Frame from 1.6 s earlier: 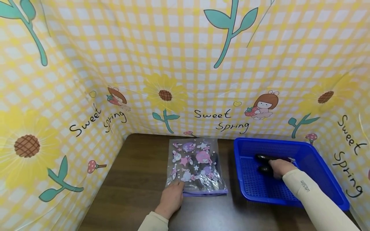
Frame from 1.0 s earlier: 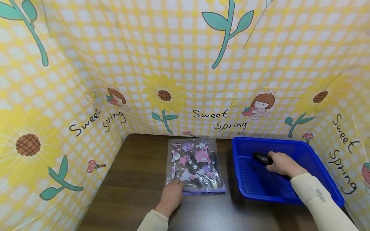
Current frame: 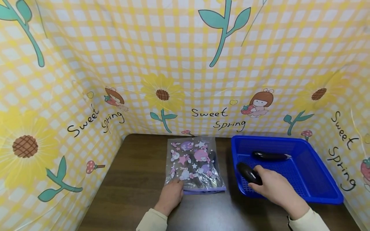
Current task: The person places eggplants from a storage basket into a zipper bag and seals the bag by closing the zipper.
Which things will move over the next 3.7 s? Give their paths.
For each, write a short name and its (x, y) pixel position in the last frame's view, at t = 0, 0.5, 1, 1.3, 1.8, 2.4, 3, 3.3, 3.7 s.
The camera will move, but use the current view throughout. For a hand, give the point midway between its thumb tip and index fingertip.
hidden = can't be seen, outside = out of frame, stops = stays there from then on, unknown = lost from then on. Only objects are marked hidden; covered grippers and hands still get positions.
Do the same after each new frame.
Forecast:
dark purple eggplant: (256, 179) (230, 194) (203, 209) (195, 206) (194, 201) (196, 199) (193, 188) (191, 184) (191, 182)
right hand: (244, 179) (219, 192) (197, 207) (191, 203) (188, 199) (195, 203) (190, 196) (187, 194) (189, 204)

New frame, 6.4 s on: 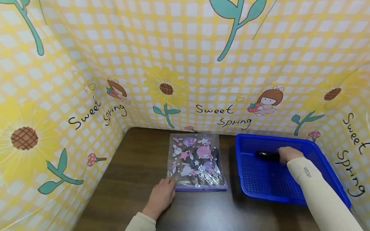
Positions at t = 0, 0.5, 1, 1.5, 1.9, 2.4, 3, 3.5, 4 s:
dark purple eggplant: (274, 156) (270, 162) (268, 158) (262, 161) (244, 171) (201, 201) (190, 194) (184, 188) (182, 186)
right hand: (273, 157) (266, 165) (259, 156) (255, 160) (237, 167) (200, 199) (186, 193) (181, 192) (179, 198)

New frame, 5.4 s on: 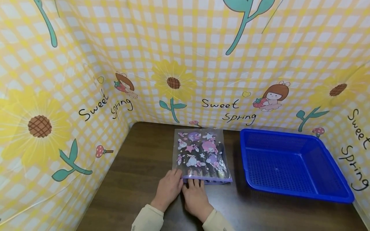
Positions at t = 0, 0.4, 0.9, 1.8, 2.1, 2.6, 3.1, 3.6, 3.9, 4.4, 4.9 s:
left hand: (176, 176) (175, 178) (177, 179) (166, 177) (168, 179) (169, 182) (167, 181) (171, 182) (170, 183) stops
right hand: (178, 189) (185, 191) (215, 179) (182, 192) (170, 186) (169, 181) (187, 181) (188, 182) (196, 181) (219, 181) (223, 182)

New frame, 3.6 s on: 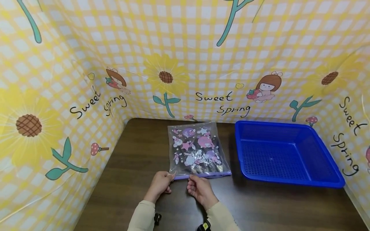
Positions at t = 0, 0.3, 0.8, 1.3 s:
right hand: (184, 176) (192, 175) (214, 174) (219, 174)

